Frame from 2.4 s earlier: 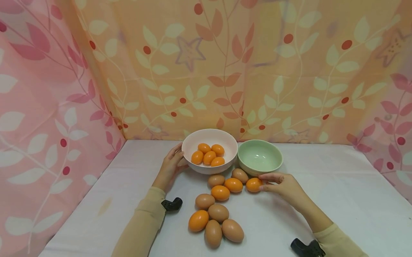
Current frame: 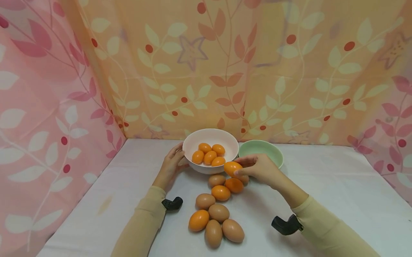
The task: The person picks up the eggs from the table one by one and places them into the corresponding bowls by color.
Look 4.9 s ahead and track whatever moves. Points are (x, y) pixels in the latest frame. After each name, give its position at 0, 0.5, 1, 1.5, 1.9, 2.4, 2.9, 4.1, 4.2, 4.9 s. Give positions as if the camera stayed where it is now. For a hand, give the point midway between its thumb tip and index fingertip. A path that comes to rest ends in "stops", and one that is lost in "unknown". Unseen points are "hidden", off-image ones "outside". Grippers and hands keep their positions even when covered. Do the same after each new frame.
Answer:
orange egg: (233, 169) (220, 159) (212, 156) (206, 159) (205, 162) stops
right hand: (233, 168) (220, 157) (211, 154) (205, 158) (204, 162) (205, 163) (205, 163) (219, 170) (223, 175) (232, 197)

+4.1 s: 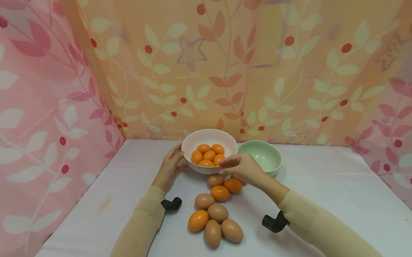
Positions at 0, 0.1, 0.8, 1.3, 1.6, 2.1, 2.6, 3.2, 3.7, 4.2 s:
brown egg: (232, 231) (232, 231) (232, 231) (232, 231) (232, 231) (232, 231) (232, 230) (232, 226) (237, 205) (241, 183)
right hand: (219, 170) (222, 175) (232, 197) (233, 212) (234, 219) (232, 226) (230, 230) (230, 225) (235, 203) (240, 180)

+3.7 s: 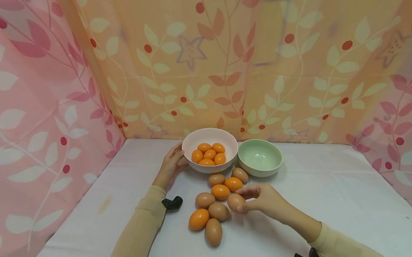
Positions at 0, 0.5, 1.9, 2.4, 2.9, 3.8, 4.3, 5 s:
brown egg: (237, 203) (241, 182) (250, 151) (250, 154) (249, 158) stops
right hand: (235, 202) (240, 179) (250, 148) (249, 152) (249, 155) (251, 151) (249, 155) (238, 177)

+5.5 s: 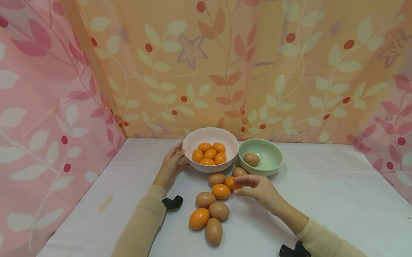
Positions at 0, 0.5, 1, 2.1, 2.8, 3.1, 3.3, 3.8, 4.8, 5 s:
brown egg: (220, 211) (220, 211) (220, 211) (219, 210) (227, 192) (236, 182) (243, 174) (253, 160) (256, 147) (255, 147)
right hand: (233, 186) (228, 196) (225, 203) (218, 211) (228, 192) (236, 181) (243, 174) (253, 159) (256, 146) (255, 145)

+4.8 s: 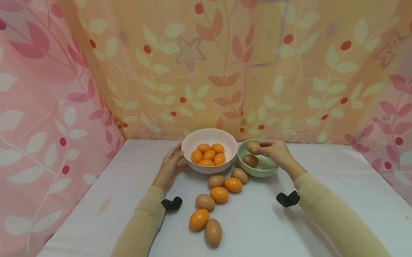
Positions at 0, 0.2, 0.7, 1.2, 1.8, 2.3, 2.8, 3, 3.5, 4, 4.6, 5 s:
right hand: (255, 146) (254, 145) (254, 146) (253, 148) (253, 152) (251, 145) (240, 160) (237, 168) (227, 194) (218, 210) (212, 224) (210, 228)

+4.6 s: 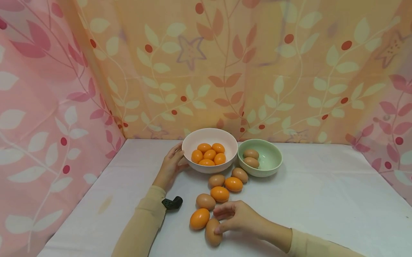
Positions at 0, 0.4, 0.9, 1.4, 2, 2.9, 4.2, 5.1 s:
brown egg: (213, 232) (213, 233) (213, 233) (214, 234) (232, 197) (249, 160) (247, 155) (247, 159)
right hand: (212, 223) (210, 227) (210, 230) (211, 230) (230, 194) (249, 154) (246, 151) (247, 152)

